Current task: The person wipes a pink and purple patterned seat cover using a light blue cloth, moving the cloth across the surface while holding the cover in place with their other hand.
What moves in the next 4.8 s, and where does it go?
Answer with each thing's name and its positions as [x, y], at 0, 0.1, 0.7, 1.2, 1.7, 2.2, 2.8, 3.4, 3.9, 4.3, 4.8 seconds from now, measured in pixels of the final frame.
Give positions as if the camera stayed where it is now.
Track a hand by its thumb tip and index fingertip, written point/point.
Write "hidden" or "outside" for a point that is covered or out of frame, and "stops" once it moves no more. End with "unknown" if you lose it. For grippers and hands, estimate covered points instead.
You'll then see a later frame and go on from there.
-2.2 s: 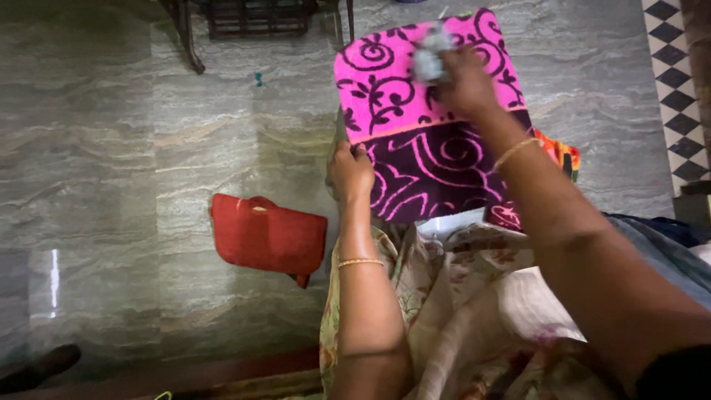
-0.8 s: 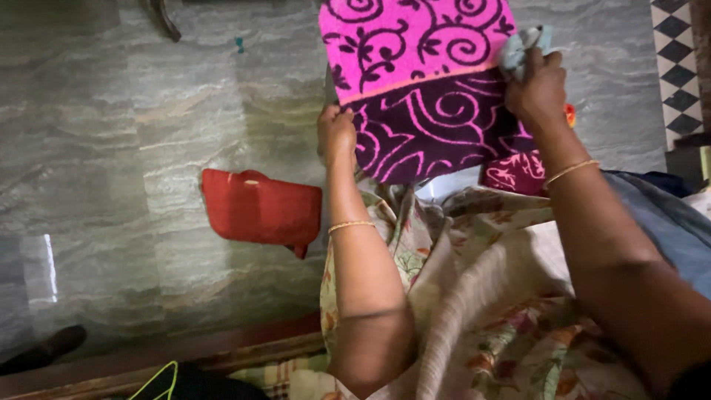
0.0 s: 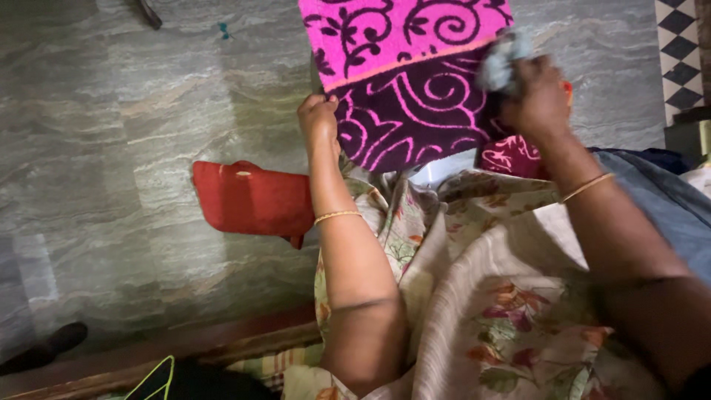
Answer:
light blue cloth: [503, 61] [537, 62] [345, 147] [526, 129] [385, 146] [434, 114] [408, 69] [436, 21] [359, 40] [368, 22] outside
left hand: [335, 99]/[335, 100] [336, 98]/[336, 100] [333, 101]/[330, 105] [332, 101]/[330, 103] [328, 103]/[326, 105] [331, 102]/[328, 108] [344, 125]/[329, 88] [344, 128]/[326, 81] [347, 129]/[331, 87] [346, 129]/[324, 86] [345, 122]/[332, 89]
right hand: [511, 104]/[514, 64] [524, 94]/[540, 64] [377, 182]/[349, 162] [532, 151]/[530, 135] [406, 181]/[384, 157] [453, 145]/[444, 114] [414, 102]/[414, 70] [451, 54]/[445, 21] [364, 72]/[364, 44] [392, 49]/[381, 19] [373, 25]/outside

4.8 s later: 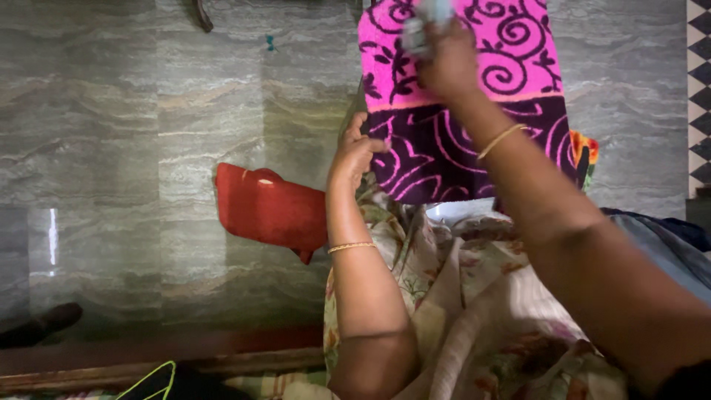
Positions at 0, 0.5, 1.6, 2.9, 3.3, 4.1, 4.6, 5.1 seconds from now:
light blue cloth: [425, 22] outside [342, 95] [366, 41] [421, 4] [377, 28] [469, 8] [526, 9]
left hand: [381, 152]/[373, 118] [389, 143]/[387, 123] [385, 144]/[384, 123] [383, 141]/[377, 122] [381, 142]/[375, 123] [378, 142]/[377, 131] [378, 141]/[380, 133] [381, 135]/[380, 131]
right hand: [425, 63]/[426, 19] [412, 20]/outside [370, 120]/[345, 98] [389, 79]/[372, 48] [418, 30]/outside [399, 68]/[385, 30] [469, 39]/outside [524, 25]/[534, 6]

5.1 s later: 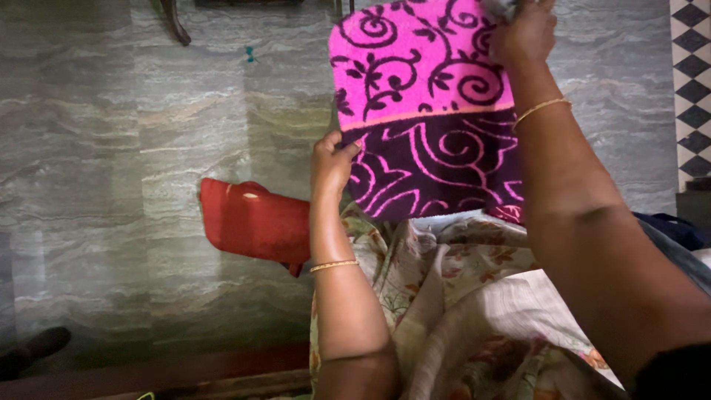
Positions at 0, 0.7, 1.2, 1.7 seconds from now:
light blue cloth: [499, 10] [520, 15] [485, 27] [378, 77]
right hand: [498, 25]/[507, 7] [511, 37]/[528, 12] [480, 74]/[488, 22] [397, 119]/[392, 85]

